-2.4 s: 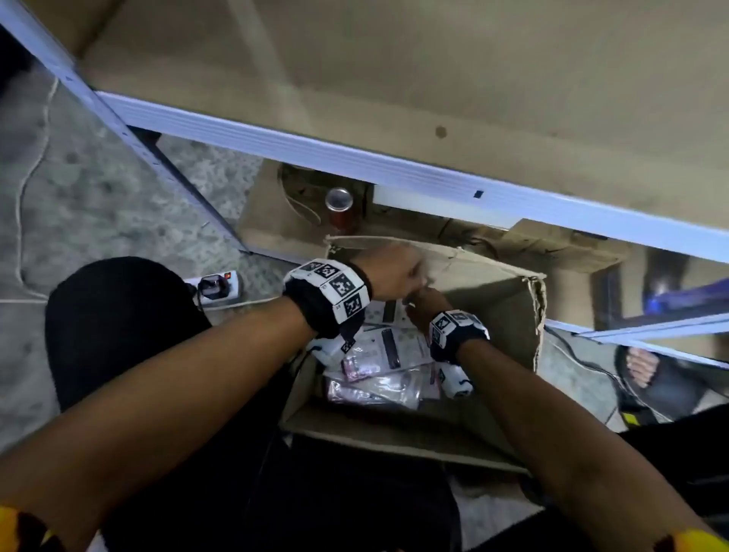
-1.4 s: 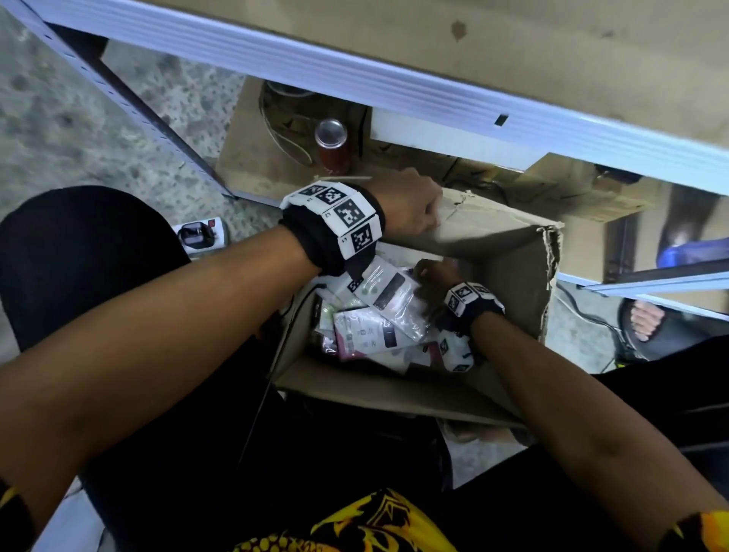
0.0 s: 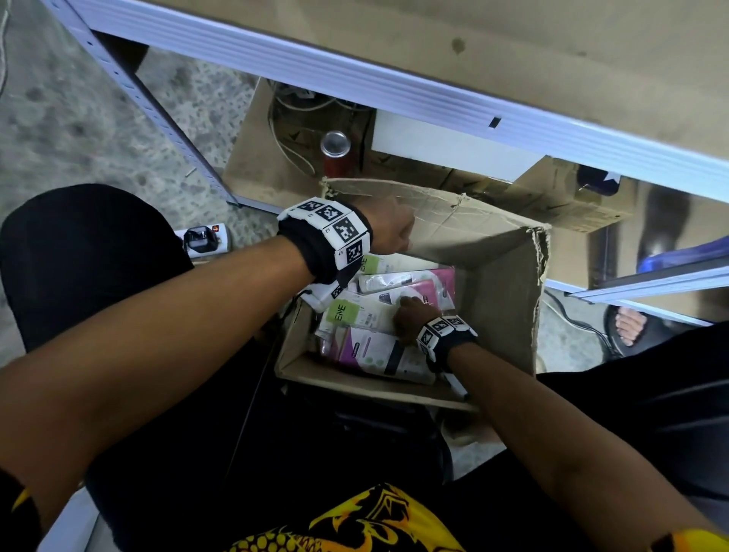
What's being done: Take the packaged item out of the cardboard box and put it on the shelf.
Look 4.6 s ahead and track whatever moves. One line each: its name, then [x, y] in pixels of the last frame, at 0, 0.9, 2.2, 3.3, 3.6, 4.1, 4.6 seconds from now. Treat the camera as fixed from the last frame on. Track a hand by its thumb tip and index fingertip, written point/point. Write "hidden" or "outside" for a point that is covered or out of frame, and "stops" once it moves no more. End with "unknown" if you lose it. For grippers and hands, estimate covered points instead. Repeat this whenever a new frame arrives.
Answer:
white packet with green EHE label: [370, 312] [376, 323] [381, 305] outside outside outside outside
purple and white packet: [382, 354] [397, 355] [413, 352] [636, 45] outside outside outside
left hand: [410, 241]/[401, 237] [367, 307]/[374, 293] [398, 276]/[402, 285] outside outside outside outside
right hand: [405, 326]/[404, 318] [442, 330]/[429, 325] [443, 323]/[433, 316] [685, 49]/[702, 46] outside/[569, 36] outside outside

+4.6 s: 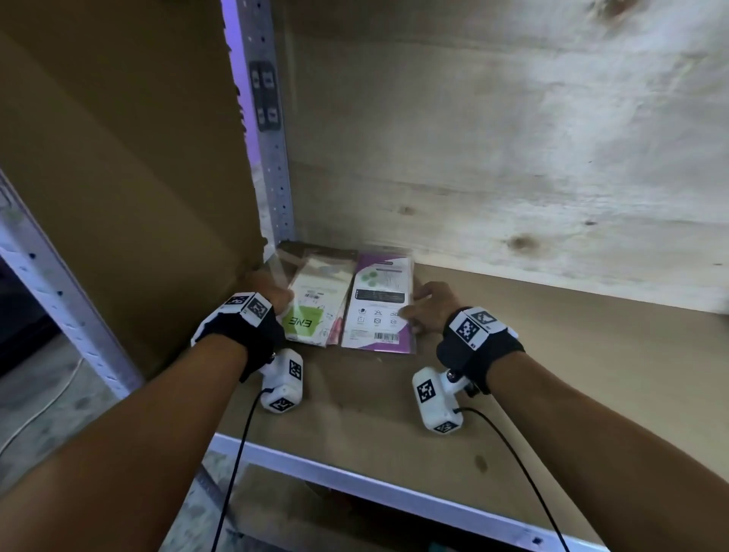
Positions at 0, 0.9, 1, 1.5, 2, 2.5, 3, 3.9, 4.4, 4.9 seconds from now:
white packet with green EHE label: [318, 302] [300, 303] stops
purple and white packet: [379, 302] [365, 303] stops
left hand: [292, 292]/[278, 287] [439, 521]/[415, 507] outside outside outside outside outside outside outside outside
right hand: [402, 317]/[410, 310] outside outside outside outside outside outside outside outside outside

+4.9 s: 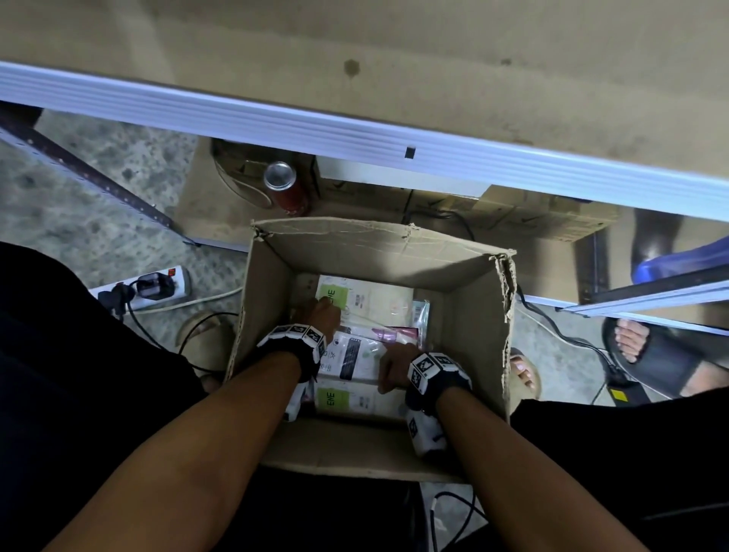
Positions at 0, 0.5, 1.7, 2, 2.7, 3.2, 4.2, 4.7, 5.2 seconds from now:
pink and white packet bunch: [353, 354] [350, 356] [367, 273] [333, 129] outside outside outside outside outside
white packet with green EHE label: [360, 399] [361, 400] [398, 384] [461, 308] outside outside outside stops
left hand: [326, 322]/[331, 322] [324, 319]/[329, 323] [348, 225]/[341, 215] [317, 17]/[291, 26] outside outside outside [293, 142]/[275, 165] [343, 293]/[339, 307]
right hand: [380, 390]/[380, 381] [381, 388]/[379, 380] [457, 308]/[446, 296] [562, 182]/[555, 169] outside outside outside [462, 222]/[456, 222] [406, 319]/[406, 327]

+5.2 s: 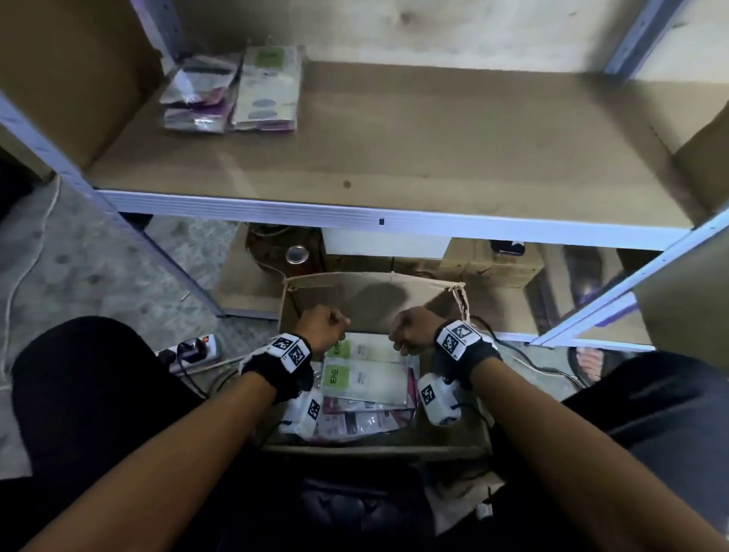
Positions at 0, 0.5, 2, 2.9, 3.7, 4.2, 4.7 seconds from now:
pink and white packet bunch: [359, 422] [359, 422] [359, 422] [359, 422] [359, 422] [355, 381] [360, 386]
packet bunch with green EHE label: [364, 381] [364, 381] [368, 409] [379, 373] [388, 368] [408, 383] [410, 386]
left hand: [349, 322]/[347, 332] [337, 341]/[336, 352] [346, 349]/[339, 354] [339, 379]/[334, 382] [337, 398]/[334, 393] [339, 343]/[339, 345] [344, 364]/[342, 343]
right hand: [396, 337]/[396, 342] [380, 351]/[381, 353] [382, 388]/[382, 378] [404, 365]/[405, 361] [412, 361]/[406, 353] [419, 383]/[426, 386] [423, 390]/[430, 390]

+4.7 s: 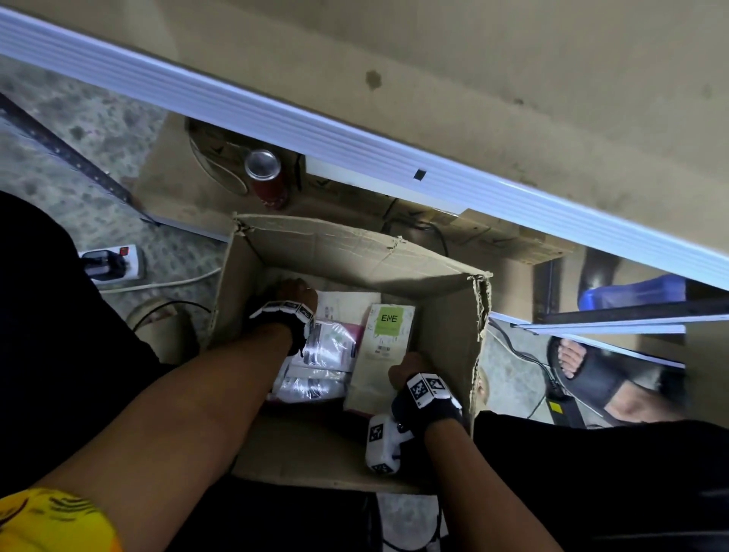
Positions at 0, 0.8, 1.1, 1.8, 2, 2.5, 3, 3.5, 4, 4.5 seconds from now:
pink and white packet bunch: [321, 353] [305, 360] [309, 369] [281, 398] [293, 368] outside outside outside outside outside
packet bunch with green EHE label: [379, 356] [389, 353] [394, 352] [461, 360] [507, 332] outside outside outside outside outside
left hand: [306, 317]/[308, 288] [310, 314]/[306, 302] [321, 307]/[308, 296] [317, 283]/[284, 272] [342, 229]/[309, 203] outside outside outside outside outside

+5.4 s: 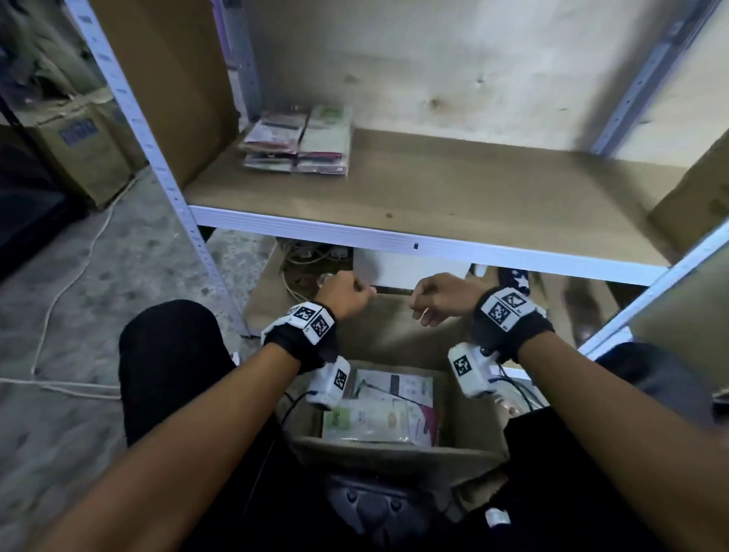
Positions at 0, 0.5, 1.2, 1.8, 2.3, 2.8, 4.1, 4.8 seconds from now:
white packet with green EHE label: [370, 422] [370, 422] [366, 417] [369, 433] [384, 413] [392, 410] [418, 388] [416, 360]
pink and white packet with black stripe: [394, 387] [394, 387] [394, 387] [394, 387] [394, 387] [394, 387] [386, 407] [385, 413]
left hand: [375, 289]/[368, 297] [366, 340]/[368, 347] [357, 358]/[350, 358] [354, 366]/[346, 369] [362, 377]/[349, 379] [342, 420]/[337, 400] [371, 368]/[371, 370] [378, 376]/[379, 375]
right hand: [414, 304]/[414, 308] [399, 357]/[401, 364] [377, 405]/[370, 383] [376, 409]/[369, 399] [407, 415]/[399, 383] [409, 409]/[410, 400] [429, 395]/[433, 387] [437, 356]/[430, 353]

